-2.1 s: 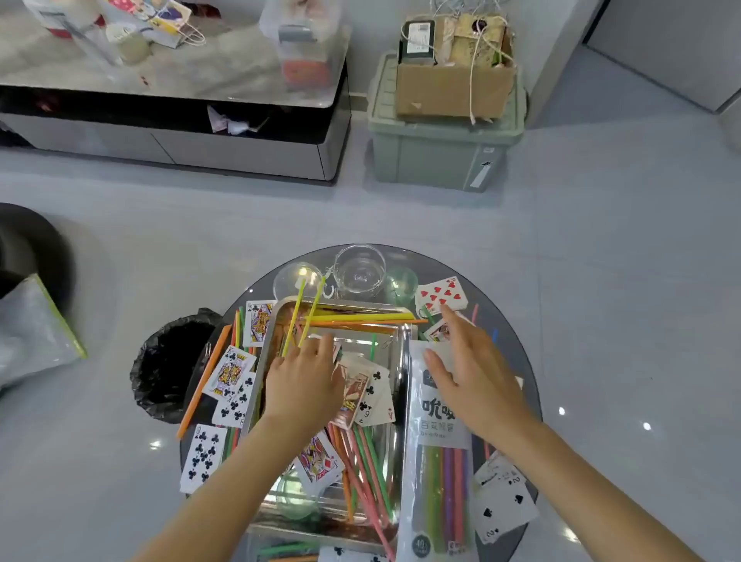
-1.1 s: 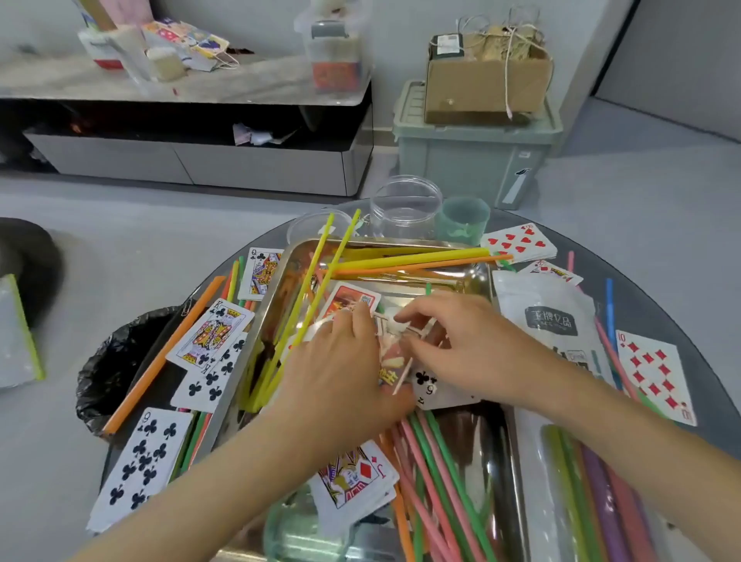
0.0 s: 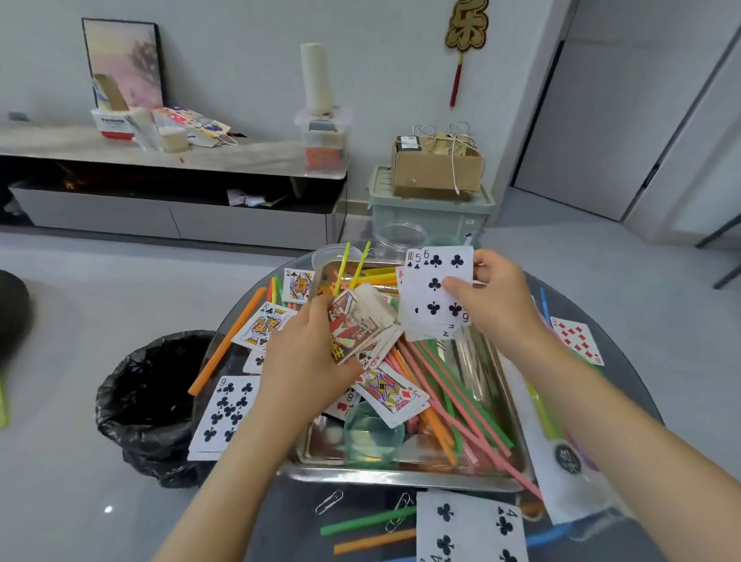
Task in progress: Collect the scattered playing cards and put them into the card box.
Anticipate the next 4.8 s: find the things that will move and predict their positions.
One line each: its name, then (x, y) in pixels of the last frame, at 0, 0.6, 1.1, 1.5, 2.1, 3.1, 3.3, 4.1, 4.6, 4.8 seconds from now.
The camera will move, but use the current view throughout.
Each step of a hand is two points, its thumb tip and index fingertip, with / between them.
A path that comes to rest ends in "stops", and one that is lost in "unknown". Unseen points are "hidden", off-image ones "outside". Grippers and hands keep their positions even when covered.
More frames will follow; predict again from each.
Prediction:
red patterned card box: (353, 324) (350, 348) (367, 354) (360, 365) (371, 372) (375, 380) (366, 375) (335, 342) (292, 339) (288, 347)
bunch of cards with six of clubs on top: (438, 292) (421, 281) (432, 286) (413, 305) (419, 310) (425, 338) (415, 323) hidden hidden hidden
bunch of cards with jack of diamonds on top: (390, 393) (390, 393) (390, 393) (390, 393) (390, 393) (390, 393) (390, 393) (390, 393) (390, 393) (375, 383)
left hand: (365, 351)/(340, 296) (372, 369)/(345, 299) (391, 377)/(367, 296) (394, 384)/(368, 295) (436, 381)/(371, 280) (422, 388)/(399, 314) (425, 382)/(385, 300) (385, 352)/(366, 315) (335, 345)/(299, 312) (331, 351)/(293, 329)
right hand: (447, 277)/(452, 260) (434, 276)/(444, 242) (439, 258)/(467, 253) (417, 301)/(434, 269) (423, 299)/(421, 291) (390, 300)/(397, 307) (411, 304)/(403, 282) (368, 315)/(355, 315) (395, 354)/(391, 351) (361, 396)/(389, 380)

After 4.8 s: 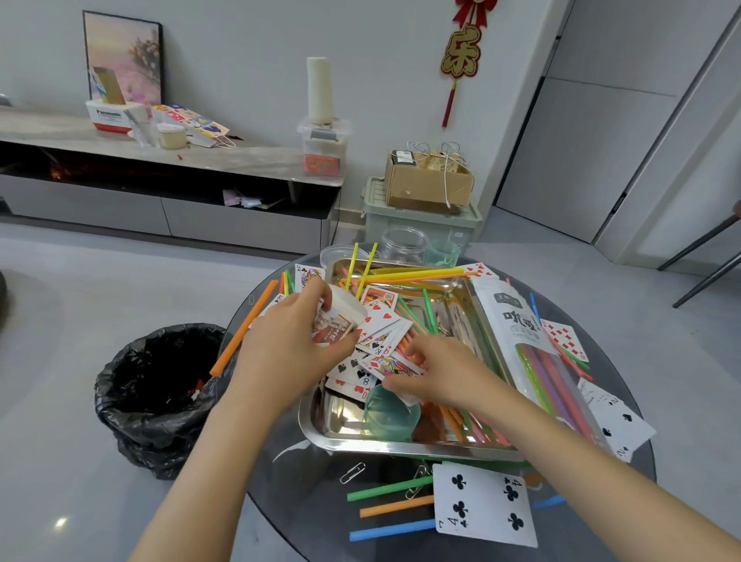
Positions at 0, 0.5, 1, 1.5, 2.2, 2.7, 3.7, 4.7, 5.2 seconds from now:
red patterned card box: (332, 321) (339, 327) (357, 342) (356, 349) (359, 349) (371, 341) (385, 333) (324, 322) (323, 312)
bunch of cards with jack of diamonds on top: (391, 367) (410, 366) (455, 323) (438, 353) (451, 359) (442, 325) (435, 312) hidden hidden
left hand: (361, 331)/(328, 309) (363, 347)/(337, 286) (389, 366)/(365, 292) (393, 376)/(382, 293) (396, 385)/(384, 298) (409, 370)/(387, 287) (423, 355)/(396, 284) (351, 324)/(335, 301) (346, 322)/(335, 283)
right hand: (381, 377)/(403, 365) (405, 379)/(414, 346) (417, 338)/(427, 274) (421, 316)/(398, 293) (432, 305)/(404, 309) (432, 277)/(436, 256) (424, 283)/(412, 268) (402, 319)/(398, 307) (353, 332)/(391, 314)

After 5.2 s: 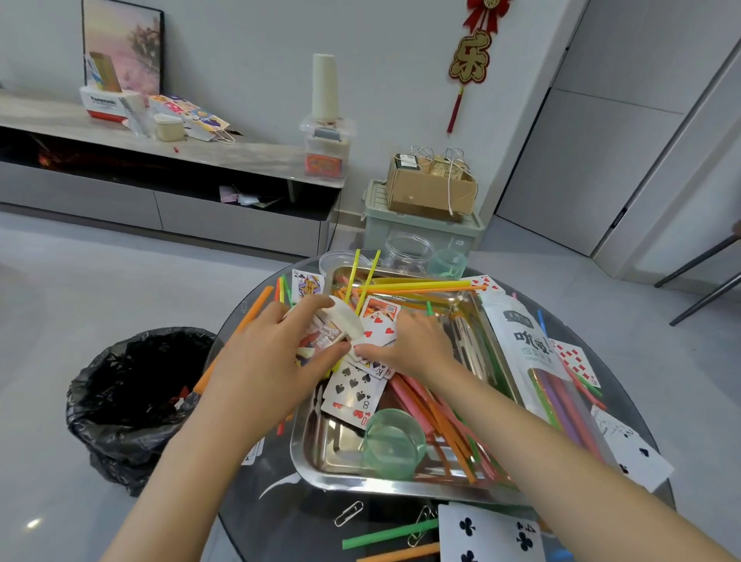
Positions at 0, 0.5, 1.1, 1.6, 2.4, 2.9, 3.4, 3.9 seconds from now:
red patterned card box: (323, 330) (311, 349) (333, 377) (364, 386) (383, 379) (396, 377) (396, 378) (396, 384)
bunch of cards with five of hearts on top: (377, 329) (390, 312) (437, 348) (480, 355) (452, 338) (466, 314) (462, 318) (455, 329)
bunch of cards with king of spades on top: hidden (390, 356) (433, 404) (473, 416) stops
left hand: (350, 343)/(338, 298) (346, 370)/(317, 301) (371, 401)/(339, 321) (401, 413)/(367, 329) (432, 413)/(384, 330) (437, 404)/(409, 330) (441, 410)/(414, 325) (451, 414)/(406, 321)
right hand: (353, 348)/(394, 328) (395, 308)/(402, 302) (469, 337)/(469, 347) (510, 338)/(504, 356) (473, 318)/(480, 302) (489, 289)/(491, 277) (479, 285)/(480, 274) (472, 298)/(488, 308)

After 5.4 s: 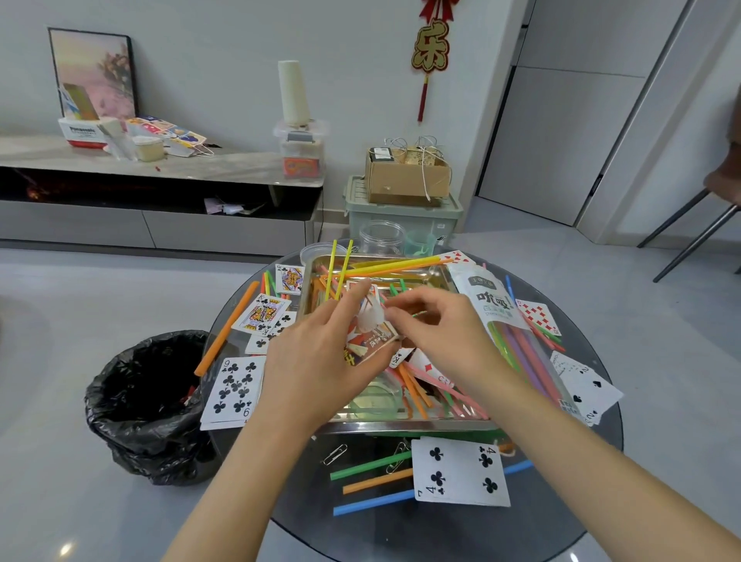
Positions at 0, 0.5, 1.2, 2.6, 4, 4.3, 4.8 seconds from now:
bunch of cards with three of diamonds on top: (427, 367) (427, 367) (427, 367) (415, 297) (406, 287) (414, 294) (412, 296)
left hand: (399, 337)/(369, 276) (409, 362)/(377, 303) (389, 358)/(362, 290) (393, 374)/(365, 297) (405, 357)/(360, 291) (410, 363)/(365, 296) (413, 369)/(379, 285)
right hand: (389, 309)/(380, 302) (406, 343)/(397, 336) (420, 323)/(426, 324) (420, 273)/(418, 250) (415, 267)/(428, 244) (420, 274)/(417, 246) (415, 259)/(412, 250)

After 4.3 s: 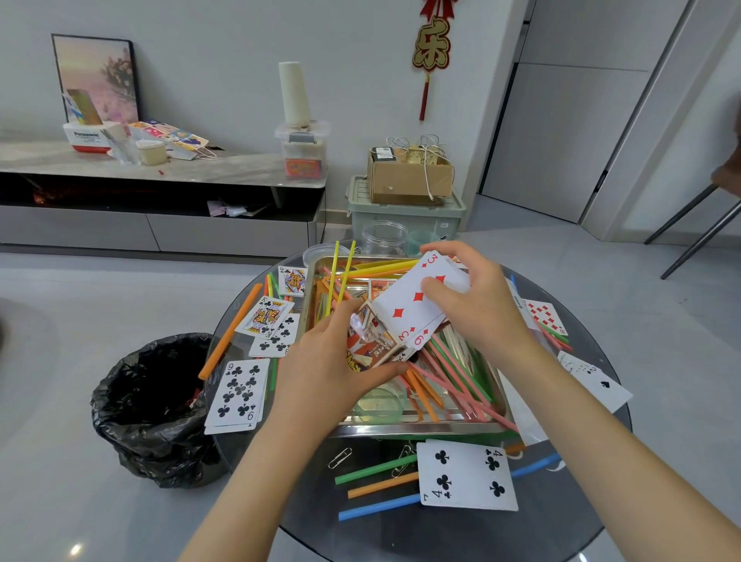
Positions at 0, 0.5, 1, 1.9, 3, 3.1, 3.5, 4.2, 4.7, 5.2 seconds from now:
red patterned card box: (370, 342) (373, 344) (375, 344) (368, 340) (365, 334) (369, 337) (374, 333) (366, 336) (357, 326) (345, 319)
bunch of cards with three of diamonds on top: (417, 298) (416, 301) (415, 294) (397, 298) (392, 291) (395, 295) (403, 292) (384, 301) hidden hidden
left hand: (414, 365)/(368, 298) (417, 372)/(382, 287) (416, 369)/(379, 289) (415, 370)/(381, 295) (408, 358)/(370, 295) (408, 360)/(373, 294) (416, 354)/(376, 286) (406, 343)/(373, 283) (390, 343)/(364, 286) (370, 328)/(364, 281)
right hand: (423, 275)/(420, 247) (418, 259)/(415, 251) (431, 234)/(421, 245) (406, 244)/(389, 245) (400, 265)/(399, 244) (401, 263)/(408, 253) (413, 237)/(427, 251) (411, 267)/(391, 259) (372, 312)/(352, 295) (398, 342)/(410, 324)

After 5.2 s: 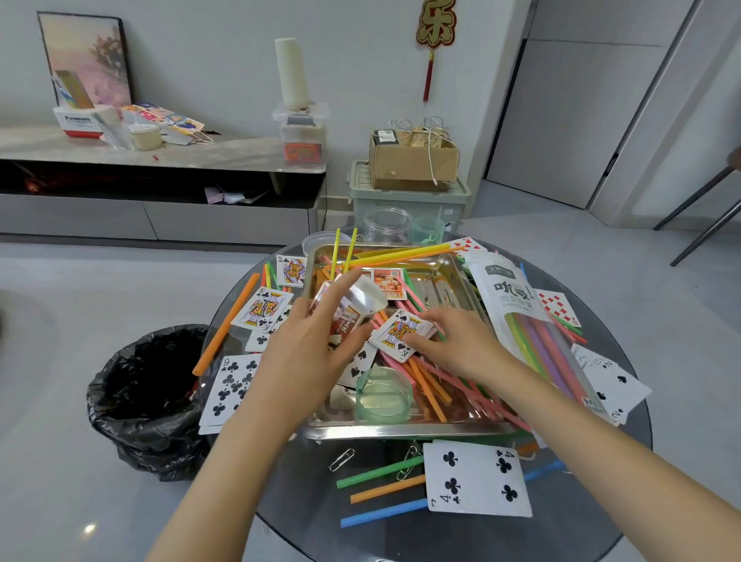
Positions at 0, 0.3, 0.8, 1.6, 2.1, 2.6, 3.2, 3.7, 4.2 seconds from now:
red patterned card box: (346, 313) (345, 308) (342, 312) (356, 328) (373, 331) (373, 327) (368, 326) (337, 317) (328, 336)
bunch of cards with king of spades on top: (401, 334) (399, 326) (423, 272) (389, 281) (400, 275) (394, 266) (366, 291) hidden hidden
left hand: (373, 323)/(366, 272) (376, 321)/(366, 286) (377, 332)/(365, 278) (401, 351)/(364, 283) (420, 354)/(386, 286) (424, 348)/(389, 289) (421, 348)/(387, 286) (380, 332)/(342, 268) (366, 360)/(334, 287)
right hand: (403, 336)/(415, 317) (375, 353)/(401, 317) (437, 254)/(436, 234) (412, 244)/(419, 214) (430, 239)/(456, 229) (405, 212)/(443, 213) (384, 227)/(386, 238) (365, 303)/(349, 275) (336, 323)/(338, 302)

